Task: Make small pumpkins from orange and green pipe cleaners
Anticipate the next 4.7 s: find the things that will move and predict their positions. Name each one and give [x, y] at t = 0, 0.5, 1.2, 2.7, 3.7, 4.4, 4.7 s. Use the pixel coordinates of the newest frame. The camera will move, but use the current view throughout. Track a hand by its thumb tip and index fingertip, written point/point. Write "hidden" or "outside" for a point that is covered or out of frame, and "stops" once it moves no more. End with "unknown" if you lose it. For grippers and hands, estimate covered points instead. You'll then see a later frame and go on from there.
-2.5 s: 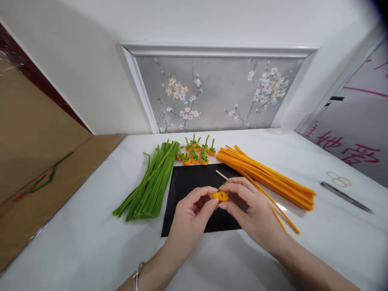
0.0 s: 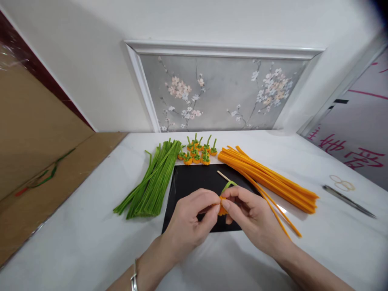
orange pipe cleaner pumpkin with green stem: [222, 207] [220, 202] [220, 201] [224, 203] [221, 201] stops
left hand: [216, 206]/[224, 212] [217, 199]/[214, 197] [214, 195]/[211, 193] [224, 210]/[229, 198] [221, 207]/[228, 191] [219, 203]/[223, 186] [226, 210]/[228, 187]
right hand: [222, 201]/[221, 205] [225, 201]/[219, 201] [231, 189]/[222, 189] [222, 191]/[227, 204] [223, 196]/[223, 195] [229, 200]/[226, 196] [230, 201]/[227, 204]

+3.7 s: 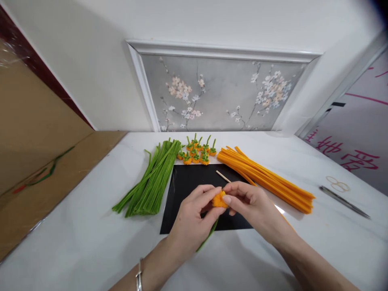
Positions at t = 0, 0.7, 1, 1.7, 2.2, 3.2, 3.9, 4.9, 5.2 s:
left hand: [220, 206]/[226, 191] [217, 202]/[222, 185] [224, 209]/[227, 187] [226, 211]/[229, 190] [220, 207]/[227, 185] [216, 207]/[222, 185] [218, 210]/[227, 188] stops
right hand: [221, 195]/[222, 195] [228, 199]/[224, 196] [228, 200]/[225, 203] [229, 201]/[223, 205] [231, 202]/[226, 205] [228, 202]/[220, 201] [227, 203]/[223, 211] [227, 201]/[225, 204] [228, 201]/[225, 207]

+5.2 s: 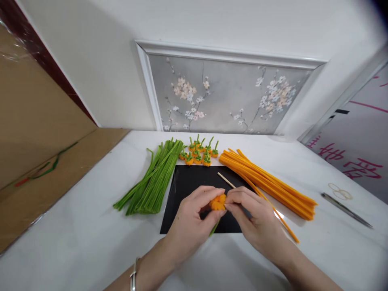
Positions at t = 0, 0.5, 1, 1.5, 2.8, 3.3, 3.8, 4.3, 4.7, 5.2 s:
orange pipe cleaner pumpkin with green stem: [218, 202] [220, 202] [220, 201] [218, 198] [222, 194] [220, 196] [218, 196] [219, 194] [219, 195] [211, 195]
left hand: [221, 210]/[227, 193] [227, 214]/[233, 193] [217, 207]/[228, 191] [221, 205]/[224, 192] [221, 200]/[221, 190] [216, 193]/[221, 191] [219, 193]/[218, 186] [219, 195]/[220, 191] [219, 194]/[220, 194] [212, 192]/[211, 183]
right hand: [230, 203]/[227, 209] [233, 205]/[230, 211] [223, 199]/[221, 199] [225, 197]/[223, 199] [225, 202]/[222, 191] [225, 202]/[217, 191] [226, 201]/[217, 188] [222, 199]/[222, 194] [223, 196]/[222, 195] [236, 191]/[228, 184]

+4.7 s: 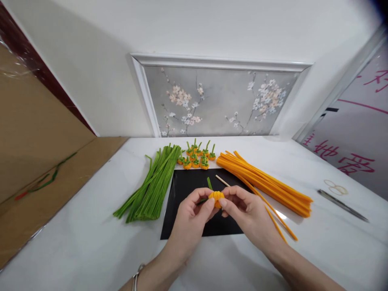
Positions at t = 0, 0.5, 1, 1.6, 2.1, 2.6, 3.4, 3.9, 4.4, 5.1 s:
orange pipe cleaner pumpkin with green stem: [216, 198] [209, 198] [220, 209] [219, 210] [213, 204] [217, 205] [220, 206] [215, 209] [215, 212] [216, 206]
left hand: [216, 197]/[217, 197] [209, 195]/[208, 186] [213, 194]/[221, 192] [228, 209]/[223, 209] [219, 200]/[213, 206] [218, 203]/[219, 195] [216, 209]/[221, 209] [216, 216]/[223, 209] [221, 219]/[225, 214] [221, 213]/[220, 201]
right hand: [220, 198]/[220, 198] [233, 193]/[225, 187] [231, 199]/[226, 203] [233, 203]/[221, 208] [225, 207]/[221, 217] [238, 200]/[224, 203] [233, 203]/[224, 203] [230, 215]/[219, 211] [227, 212]/[222, 218] [226, 207]/[223, 207]

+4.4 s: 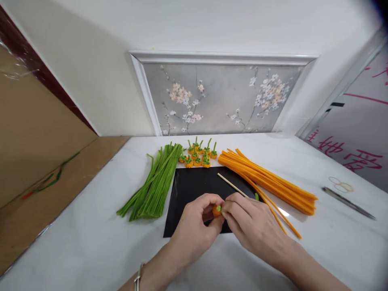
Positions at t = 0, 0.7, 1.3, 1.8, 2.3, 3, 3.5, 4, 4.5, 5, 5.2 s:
orange pipe cleaner pumpkin with green stem: [217, 210] [218, 204] [220, 203] [221, 201] [222, 208] [219, 208] [216, 219] [210, 199] [213, 204] [209, 196] [213, 195]
left hand: [223, 217]/[227, 212] [223, 211]/[222, 199] [218, 211]/[218, 209] [219, 208]/[222, 207] [220, 207]/[227, 211] [225, 215]/[225, 210] [224, 220]/[219, 216] [206, 204]/[216, 197] [220, 207]/[214, 202] [211, 198]/[212, 190] [206, 193]/[214, 188]
right hand: [229, 210]/[224, 217] [228, 205]/[225, 206] [222, 218]/[222, 225] [219, 209]/[227, 211] [221, 212]/[225, 211] [228, 207]/[229, 212] [223, 217]/[220, 220] [214, 200]/[220, 212] [221, 196]/[218, 204] [212, 209]/[213, 207] [220, 202]/[218, 203]

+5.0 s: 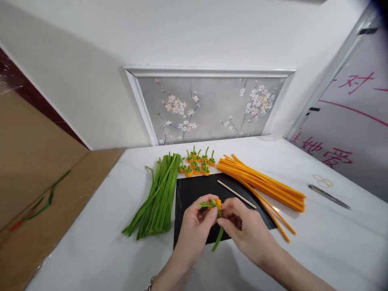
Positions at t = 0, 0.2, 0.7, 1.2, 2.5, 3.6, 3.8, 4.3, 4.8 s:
orange pipe cleaner pumpkin with green stem: [216, 206] [220, 205] [219, 210] [216, 206] [220, 213] [222, 228] [223, 226] [219, 212] [220, 223]
left hand: [220, 208]/[219, 200] [215, 204]/[221, 198] [219, 203]/[217, 206] [213, 206]/[217, 203] [223, 209]/[223, 212] [226, 213]/[224, 216] [227, 212]/[224, 216] [216, 210]/[224, 211] [222, 207]/[223, 212]
right hand: [221, 218]/[221, 216] [228, 210]/[225, 212] [227, 213]/[225, 217] [219, 220]/[219, 214] [219, 215]/[224, 212] [230, 216]/[223, 227] [231, 216]/[224, 226] [223, 216]/[223, 224] [229, 215]/[223, 229]

